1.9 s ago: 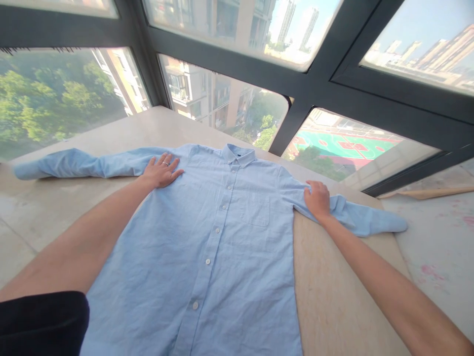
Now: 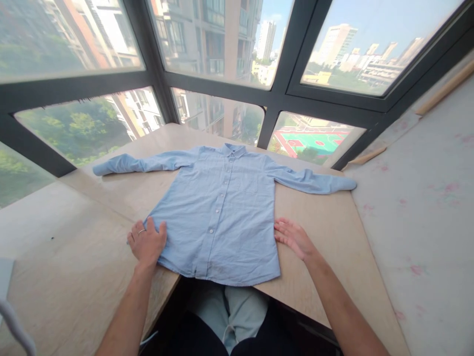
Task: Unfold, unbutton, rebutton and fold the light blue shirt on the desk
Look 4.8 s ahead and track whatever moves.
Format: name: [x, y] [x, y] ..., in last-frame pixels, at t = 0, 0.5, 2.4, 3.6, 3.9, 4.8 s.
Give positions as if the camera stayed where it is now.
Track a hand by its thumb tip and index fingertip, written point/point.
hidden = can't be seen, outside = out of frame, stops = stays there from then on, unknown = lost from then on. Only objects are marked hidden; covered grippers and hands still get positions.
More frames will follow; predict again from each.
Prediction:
left hand: [163, 223]/[150, 218] [160, 222]/[150, 218] [146, 222]/[139, 225] [208, 212]/[205, 216] [204, 213]/[202, 215] [225, 280]/[239, 264]
right hand: [280, 223]/[278, 220] [270, 238]/[274, 241] [279, 251]/[283, 260] [277, 257]/[285, 265] [278, 259]/[284, 261] [273, 263]/[277, 243]

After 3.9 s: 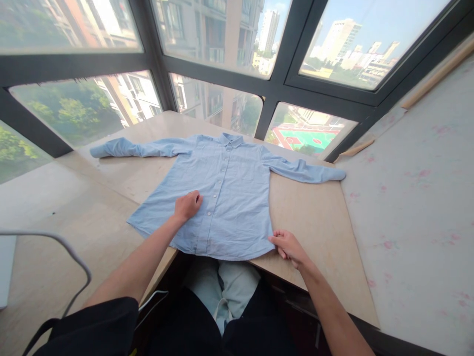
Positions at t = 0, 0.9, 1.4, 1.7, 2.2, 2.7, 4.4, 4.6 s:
light blue shirt: [215, 193] [216, 192] [215, 191] [217, 191] [218, 194] [217, 194] [222, 184] [221, 185]
left hand: [201, 196]/[198, 199] [219, 255]/[233, 241] [210, 245]/[223, 235] [193, 241]/[206, 231] [196, 244]/[200, 229] [209, 203]/[209, 203] [228, 140]/[228, 143] [229, 142]/[229, 141]
right hand: [268, 237]/[273, 239] [263, 240]/[268, 224] [269, 243]/[275, 228] [271, 239]/[272, 232] [255, 242]/[257, 248] [256, 247]/[258, 254] unknown

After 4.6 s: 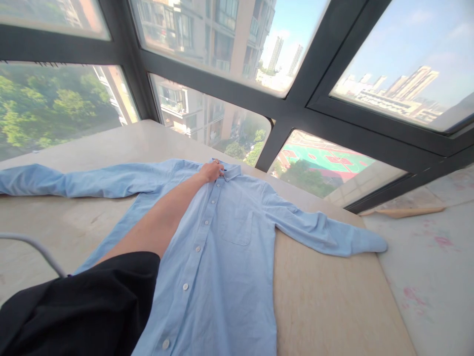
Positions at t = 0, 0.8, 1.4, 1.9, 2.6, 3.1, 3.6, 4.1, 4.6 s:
light blue shirt: [206, 231] [183, 295] [166, 334] [178, 306] [164, 338] [164, 338] [164, 338] [164, 338] [180, 308]
left hand: [222, 173]/[222, 171] [157, 217]/[154, 208] [107, 292]/[103, 267] [85, 306]/[86, 275] [86, 312]/[83, 281] [84, 309]/[80, 278] [89, 304]/[78, 284] outside/[215, 324] outside/[210, 348]

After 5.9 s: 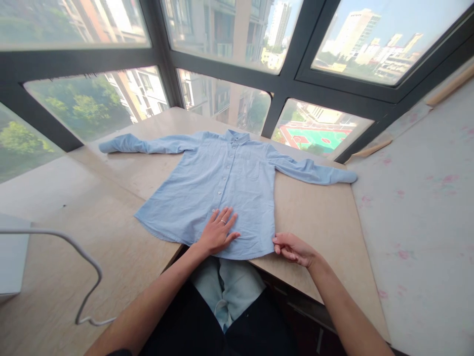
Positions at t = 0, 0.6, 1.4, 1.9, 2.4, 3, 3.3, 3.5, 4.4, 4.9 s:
left hand: [238, 234]/[237, 215] [235, 230]/[236, 215] [236, 254]/[237, 257] [218, 251]/[226, 245] [209, 251]/[212, 254] [176, 213]/[173, 204] [158, 199]/[150, 194] [154, 201]/[152, 200] [213, 189]/[207, 176] [244, 188]/[240, 178]
right hand: [272, 239]/[279, 246] [270, 241]/[278, 251] [270, 245]/[278, 255] [269, 244]/[279, 253] [269, 242]/[278, 252] [274, 231]/[285, 243] [251, 223]/[254, 210] [244, 220]/[248, 206] [245, 227]/[248, 212] [294, 191]/[297, 182]

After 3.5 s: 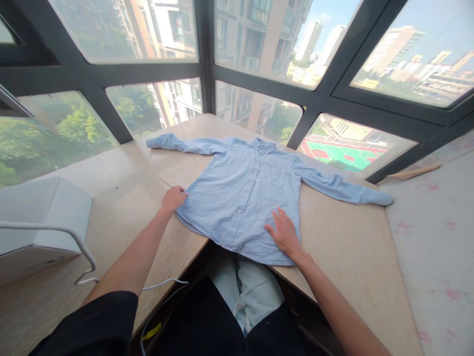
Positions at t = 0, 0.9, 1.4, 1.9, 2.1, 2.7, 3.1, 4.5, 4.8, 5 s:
light blue shirt: [244, 197] [240, 195] [240, 195] [240, 195] [240, 195] [242, 191] [247, 188] [303, 145] [272, 167] [265, 174]
left hand: [187, 194]/[184, 193] [240, 190]/[236, 178] [269, 194]/[264, 184] [267, 195]/[263, 184] [267, 195]/[262, 184] [266, 194]/[262, 184] [266, 193]/[262, 183] [303, 180]/[298, 166] [302, 177]/[299, 166] unknown
right hand: [267, 225]/[272, 212] [267, 233]/[271, 218] [320, 204]/[323, 195] [351, 191]/[349, 180] [362, 193]/[358, 188] [366, 192]/[373, 197] [366, 189]/[376, 192] [442, 130]/[452, 127] [377, 148]/[374, 142] [332, 155]/[323, 151]

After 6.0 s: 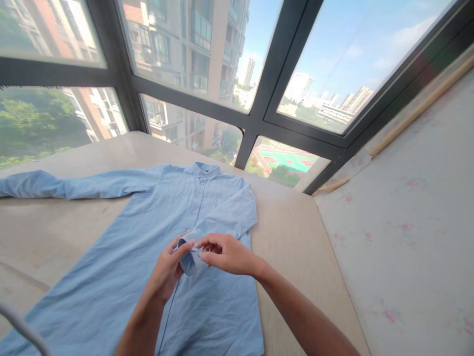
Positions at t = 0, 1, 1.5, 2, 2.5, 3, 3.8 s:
light blue shirt: [181, 247] [174, 258] [179, 251] [180, 245] [179, 232] stops
left hand: [195, 243]/[194, 233] [189, 197]/[188, 179] [144, 274]/[145, 267] [213, 203]/[212, 193] [245, 179]/[239, 177] [241, 182]/[236, 182] [239, 179]/[237, 180]
right hand: [200, 261]/[193, 253] [231, 201]/[228, 195] unknown

